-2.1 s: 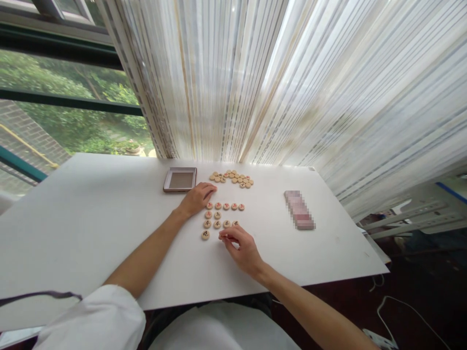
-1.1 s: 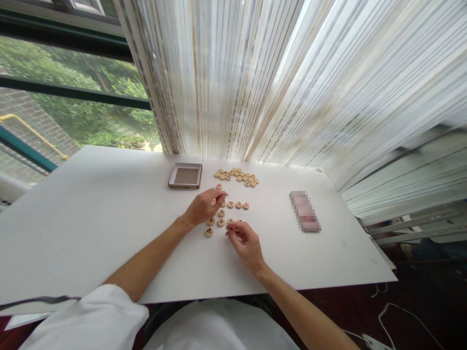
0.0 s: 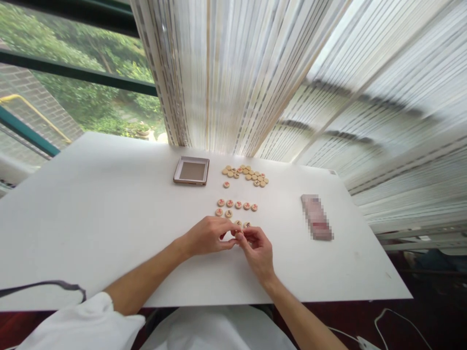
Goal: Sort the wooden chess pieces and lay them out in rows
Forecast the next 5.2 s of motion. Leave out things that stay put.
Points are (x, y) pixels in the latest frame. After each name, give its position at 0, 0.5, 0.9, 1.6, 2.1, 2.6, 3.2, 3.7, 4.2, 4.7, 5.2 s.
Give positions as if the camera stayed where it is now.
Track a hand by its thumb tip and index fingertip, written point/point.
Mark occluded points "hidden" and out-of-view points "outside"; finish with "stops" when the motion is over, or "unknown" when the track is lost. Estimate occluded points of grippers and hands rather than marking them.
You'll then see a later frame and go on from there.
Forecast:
wooden chess piece with red character: (238, 229) (238, 232) (240, 232) (235, 238) (234, 237) (233, 235) (226, 218) (224, 213) (221, 210) (220, 206) (231, 226)
left hand: (234, 238)/(241, 233) (234, 238)/(240, 231) (237, 238)/(242, 229) (235, 236)/(236, 240) (237, 247)/(233, 238) (232, 236)/(233, 235) (225, 213)/(229, 214) (225, 211)/(223, 209) (224, 213)/(224, 206) (221, 207)/(221, 205) (232, 229)/(232, 225)
right hand: (239, 236)/(241, 233) (246, 234)/(243, 231) (242, 239)/(243, 229) (236, 244)/(236, 236) (236, 244)/(234, 236) (237, 243)/(237, 234) (248, 230)/(245, 224) (246, 237)/(239, 225) (253, 228)/(249, 215) (257, 217)/(255, 204) (238, 241)/(234, 230)

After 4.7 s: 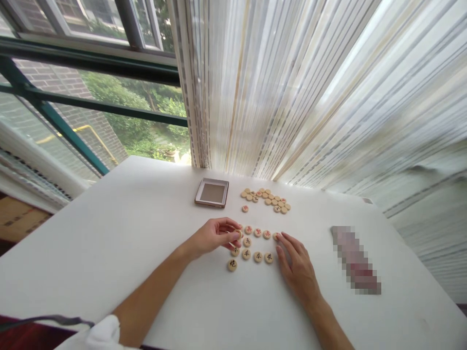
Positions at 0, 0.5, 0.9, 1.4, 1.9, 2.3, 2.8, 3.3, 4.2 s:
wooden chess piece with red character: (240, 233) (251, 258) (250, 261) (245, 270) stops
left hand: (242, 235)/(241, 231) (253, 263)/(252, 257) (249, 266)/(254, 260) (236, 264)/(226, 264) (235, 266)/(227, 264) (238, 238)/(234, 240) (251, 203)/(252, 197) (246, 198)/(246, 196) (268, 236)/(269, 227)
right hand: (280, 249)/(277, 234) (260, 278)/(255, 264) (255, 269)/(252, 264) (246, 267)/(248, 272) (247, 274)/(247, 270) (250, 279)/(247, 275) (301, 266)/(298, 264) (305, 266)/(301, 264) (276, 233)/(273, 227)

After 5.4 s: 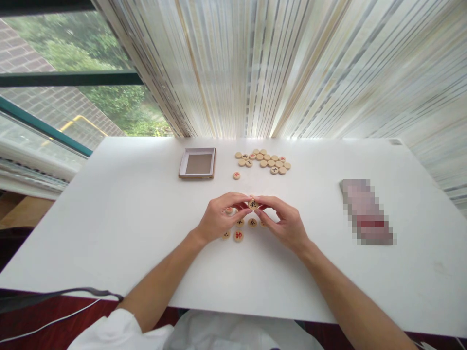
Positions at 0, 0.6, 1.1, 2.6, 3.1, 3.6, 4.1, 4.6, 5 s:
wooden chess piece with black soldier character: (253, 204) (254, 208) (256, 209) (256, 208) (253, 213) (253, 214) (257, 210) (255, 210) (255, 218)
left hand: (251, 212)/(254, 199) (252, 217)/(254, 203) (252, 218)/(256, 204) (251, 216)/(256, 202) (254, 220)/(254, 211) (256, 219)/(254, 217) (252, 216)/(256, 203) (254, 221)/(256, 205) (255, 225)/(259, 217)
right hand: (259, 211)/(254, 200) (258, 215)/(255, 202) (261, 215)/(258, 205) (261, 216)/(258, 205) (257, 222)/(253, 212) (256, 224)/(250, 215) (258, 218)/(256, 206) (260, 216)/(257, 204) (257, 218)/(258, 215)

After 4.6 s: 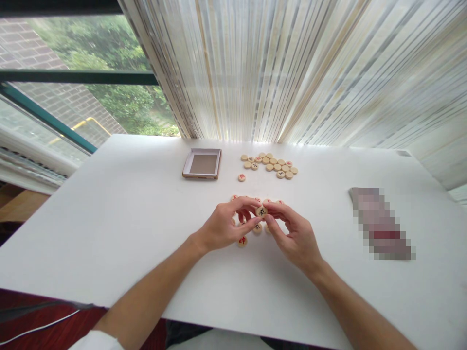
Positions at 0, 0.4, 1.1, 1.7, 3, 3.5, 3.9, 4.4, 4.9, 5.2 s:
wooden chess piece with black soldier character: (261, 212) (261, 220) (262, 211) (260, 217) (264, 212) (268, 206) (288, 211) (286, 228) stops
left hand: (261, 223)/(263, 207) (261, 229)/(266, 219) (260, 224)/(262, 206) (263, 224)/(257, 215) (261, 223)/(263, 210) (259, 222)/(266, 214) (249, 210)/(254, 204) (242, 201)/(246, 197) (240, 197)/(242, 193) (238, 193)/(239, 189)
right hand: (267, 218)/(264, 205) (264, 220)/(265, 217) (266, 221)/(264, 208) (263, 225)/(259, 215) (265, 220)/(263, 208) (269, 215)/(272, 208) (285, 217)/(283, 210) (287, 228)/(286, 229) (284, 226)/(284, 230) (284, 223)/(284, 227)

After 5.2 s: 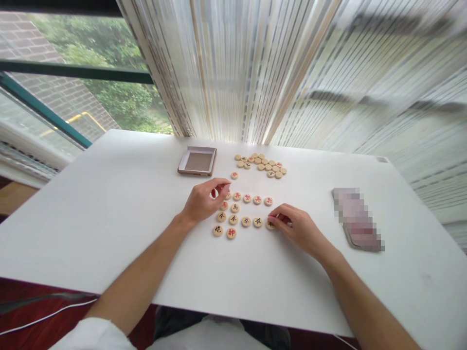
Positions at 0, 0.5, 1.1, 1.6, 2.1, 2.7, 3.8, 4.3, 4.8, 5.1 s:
wooden chess piece with black horse character: (240, 164) (240, 164) (242, 164) (259, 175) (285, 194) stops
left hand: (228, 188)/(230, 185) (240, 133)/(240, 131) (244, 166)/(241, 164) (266, 173)/(271, 170) (289, 202)/(292, 197) (289, 207)/(286, 201) (285, 203)/(285, 198) (287, 205)/(286, 201) (288, 206)/(283, 202) (286, 203)/(286, 198)
right hand: (270, 218)/(270, 222) (292, 196)/(287, 195) (294, 191)/(290, 193) (289, 197)/(286, 193) (294, 196)/(291, 200) (291, 197)/(291, 196) (288, 198)/(287, 195) (286, 201)/(291, 198) (290, 198)/(291, 197) (291, 199)/(291, 196)

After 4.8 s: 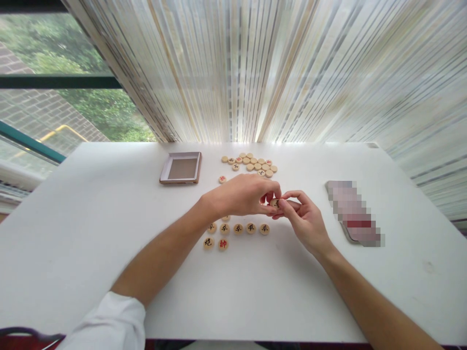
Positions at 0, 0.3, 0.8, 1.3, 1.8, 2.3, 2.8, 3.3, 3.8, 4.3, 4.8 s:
left hand: (280, 210)/(274, 206) (277, 207)/(277, 200) (276, 206)/(280, 197) (282, 213)/(279, 203) (288, 207)/(278, 206) (278, 202)/(279, 205) (278, 205)/(277, 201) (281, 208)/(283, 200) (281, 211)/(279, 206) (278, 207)/(278, 199) (280, 205)/(278, 198)
right hand: (281, 201)/(283, 199) (282, 202)/(282, 197) (278, 208)/(283, 197) (275, 214)/(280, 201) (276, 215)/(283, 201) (276, 212)/(283, 197) (280, 208)/(282, 196) (281, 206)/(287, 198) (282, 207)/(286, 204) (281, 208)/(283, 195) (278, 211)/(282, 196)

